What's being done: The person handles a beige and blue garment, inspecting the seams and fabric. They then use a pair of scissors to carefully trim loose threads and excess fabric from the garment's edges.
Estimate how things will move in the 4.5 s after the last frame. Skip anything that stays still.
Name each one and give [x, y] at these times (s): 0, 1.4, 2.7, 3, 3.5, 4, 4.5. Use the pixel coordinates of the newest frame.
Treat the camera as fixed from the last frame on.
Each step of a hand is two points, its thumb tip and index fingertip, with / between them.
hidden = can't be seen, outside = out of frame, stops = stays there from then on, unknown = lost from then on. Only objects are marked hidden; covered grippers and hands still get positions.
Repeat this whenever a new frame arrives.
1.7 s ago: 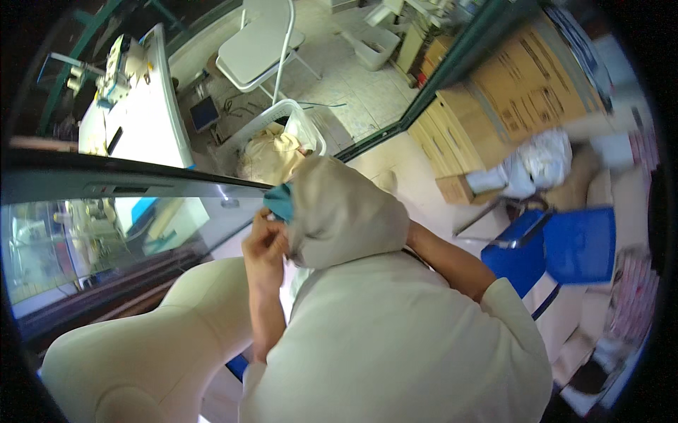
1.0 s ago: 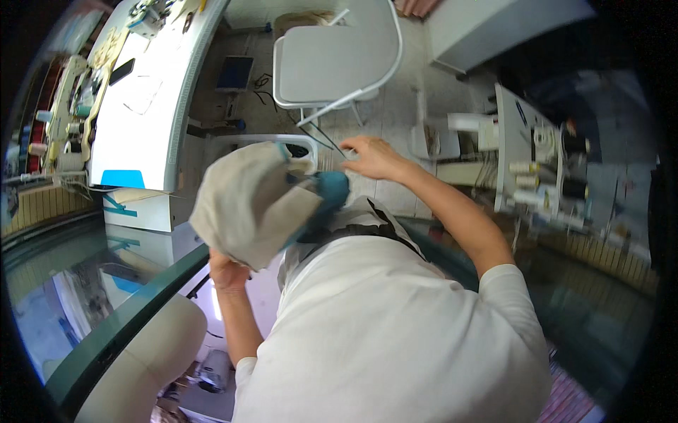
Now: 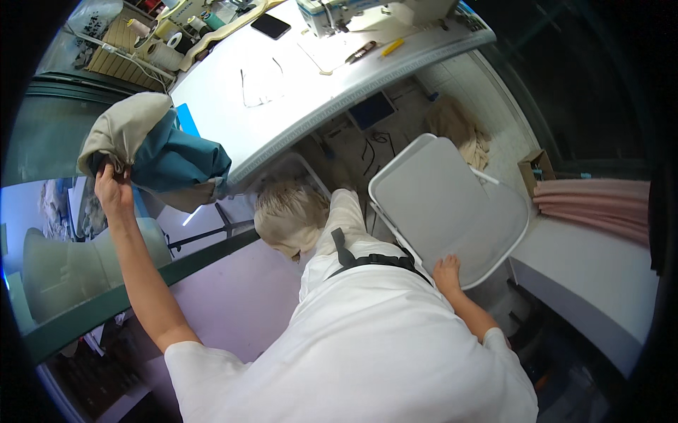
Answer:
beige and blue garment: [154, 150] [230, 83] [252, 121] [261, 120] [277, 110] [264, 94] [274, 85]
grey folding chair: [445, 209] hidden [439, 145] [439, 145] hidden hidden hidden
thin-framed eyeglasses: [262, 89] [295, 47] hidden hidden hidden hidden hidden
left hand: [109, 159]/[108, 151] [260, 78]/[262, 78] [250, 163]/[246, 158] [259, 153]/[258, 149] [276, 129]/[274, 125] [254, 104]/[256, 100] [298, 84]/[301, 84]
right hand: [438, 273]/[443, 261] [337, 59]/[338, 54] [473, 102]/[481, 114] [429, 93]/[441, 99] [386, 85]/[385, 80] [309, 86]/[308, 82] [328, 88]/[322, 82]

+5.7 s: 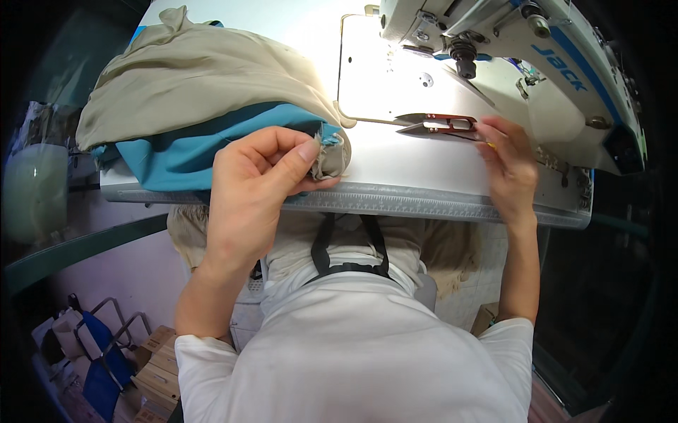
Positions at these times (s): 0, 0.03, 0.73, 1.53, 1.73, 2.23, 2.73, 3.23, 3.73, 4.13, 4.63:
beige and blue garment: [212, 100] [210, 102] [225, 105] [229, 102] stops
red-handled thread snips: [439, 125] [437, 124] [359, 144] [359, 161] [359, 160] [358, 161] [368, 164] [386, 163] [375, 160] [373, 161] [371, 164]
left hand: [307, 139]/[321, 149] [309, 139]/[322, 150] [306, 143]/[325, 154] [317, 147]/[334, 153] [318, 147]/[333, 153] [324, 148]/[338, 157] [339, 151]/[351, 162] [334, 148]/[351, 155] [336, 149]/[353, 155] [338, 152]/[355, 158] [335, 153]/[351, 162]
right hand: [479, 142]/[480, 128] [470, 138]/[469, 122] [359, 162]/[353, 130] [367, 178]/[366, 144] [367, 177]/[366, 143] [368, 177]/[368, 146] [369, 179]/[374, 150] [388, 178]/[397, 143] [376, 177]/[383, 147] [372, 178]/[380, 149] [372, 179]/[378, 154]

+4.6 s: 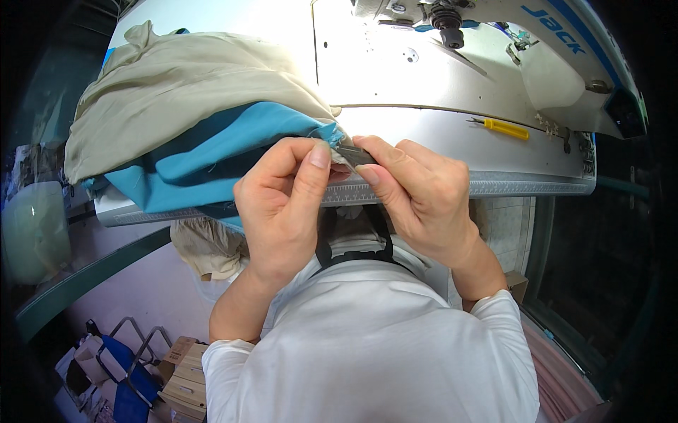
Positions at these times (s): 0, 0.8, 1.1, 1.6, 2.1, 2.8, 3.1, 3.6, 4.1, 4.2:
beige and blue garment: [201, 114] [164, 134] [155, 149] [155, 152] [171, 141] [194, 127] stops
red-handled thread snips: [359, 155] [318, 137] [287, 148] [316, 140] [316, 124] [361, 158] [359, 160] [373, 160] [348, 178] [354, 170]
left hand: [319, 149]/[338, 155] [258, 176]/[275, 175] [233, 193]/[247, 184] [234, 193]/[248, 183] [270, 169]/[285, 173] [296, 150]/[318, 162] [305, 157]/[322, 163] [305, 152]/[321, 169] [315, 159]/[322, 166] [313, 155]/[326, 165]
right hand: [363, 170]/[366, 142] [295, 161]/[287, 158] [266, 171]/[266, 173] [277, 162]/[276, 157] [299, 152]/[300, 157] [343, 157]/[331, 151] [348, 170]/[339, 157] [358, 165]/[344, 158] [350, 177]/[342, 165] [348, 177]/[345, 163]

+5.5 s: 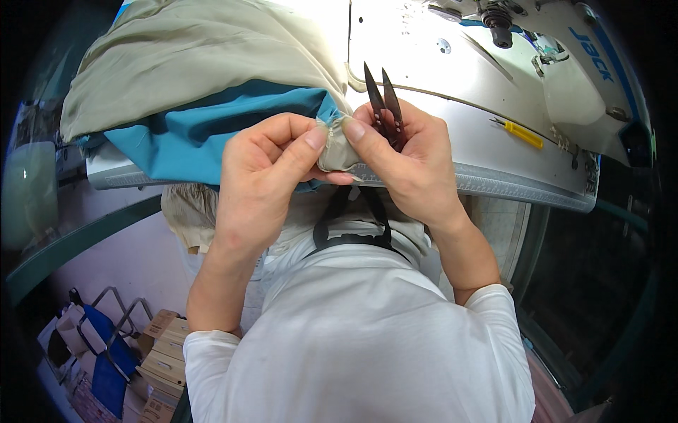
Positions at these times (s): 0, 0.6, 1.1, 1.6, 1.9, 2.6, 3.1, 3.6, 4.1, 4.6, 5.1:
red-handled thread snips: [386, 109] [395, 141] [382, 134] [380, 134] [381, 136] [383, 136] [383, 136] [419, 167] [419, 170] [397, 156] [390, 146]
left hand: [317, 126]/[335, 137] [322, 125]/[342, 133] [320, 125]/[339, 131] [321, 125]/[341, 133] [319, 125]/[340, 132] [319, 125]/[341, 135] [324, 127]/[341, 136] [333, 125]/[348, 135] [336, 127]/[349, 141] stops
right hand: [352, 124]/[358, 139] [374, 152]/[374, 112] [377, 148]/[380, 108] [376, 149]/[379, 110] [377, 150]/[381, 114] unknown

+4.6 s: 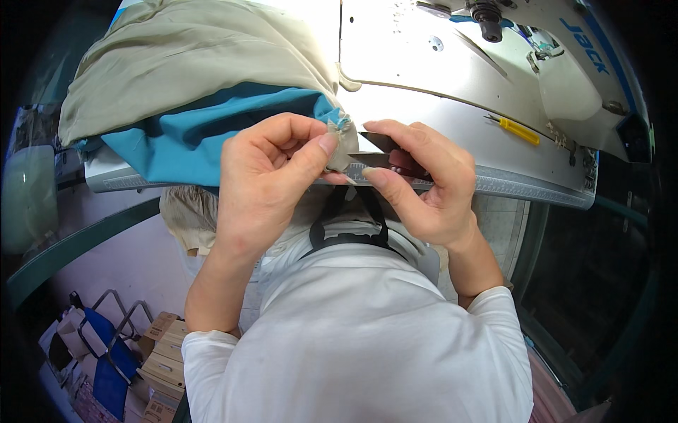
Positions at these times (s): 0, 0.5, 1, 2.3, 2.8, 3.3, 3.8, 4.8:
beige and blue garment: [203, 86] [203, 85] [203, 85] [185, 66] [192, 76] [194, 80] [195, 81] [202, 84]
red-handled thread snips: [388, 154] [381, 145] [378, 145] [359, 167] [410, 91] [363, 99] [360, 93] [343, 137]
left hand: [323, 130]/[337, 137] [326, 132]/[340, 139] [328, 133]/[341, 139] [323, 112]/[333, 108] [291, 121]/[299, 120] [294, 121]/[300, 120] [291, 126]/[299, 107] [309, 135]/[309, 107]
right hand: [373, 168]/[377, 128] [376, 160]/[379, 121] [373, 160]/[376, 122] [336, 145]/[351, 132] [363, 107]/[361, 104] [328, 114]/[328, 122] [327, 109]/[327, 120] [357, 154]/[352, 115]

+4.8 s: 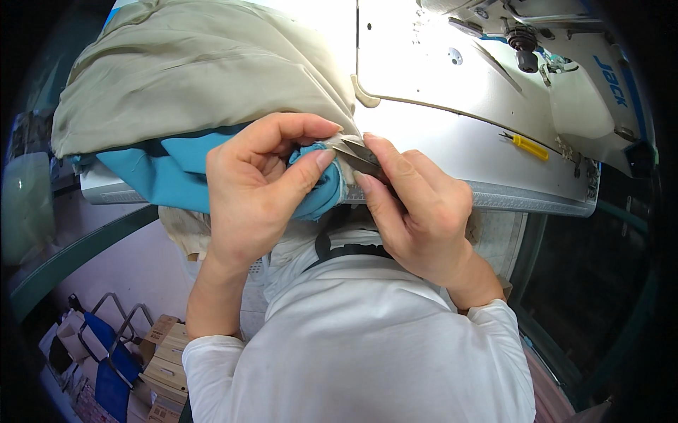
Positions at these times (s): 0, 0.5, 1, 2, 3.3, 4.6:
beige and blue garment: [207, 97] [209, 97] [209, 97] [209, 97] [204, 101] [211, 120]
red-handled thread snips: [362, 159] [362, 156] [362, 155] [361, 155] [381, 155] [406, 202]
left hand: [327, 157]/[327, 126] [326, 156]/[326, 125] [328, 155]/[327, 124] [327, 156]/[328, 125] [328, 158]/[331, 123] [314, 186]/[320, 169]
right hand: [375, 176]/[373, 136] [377, 173]/[373, 134] [375, 174]/[373, 134] [374, 173]/[370, 135] [369, 168]/[383, 129] [377, 173]/[376, 173]

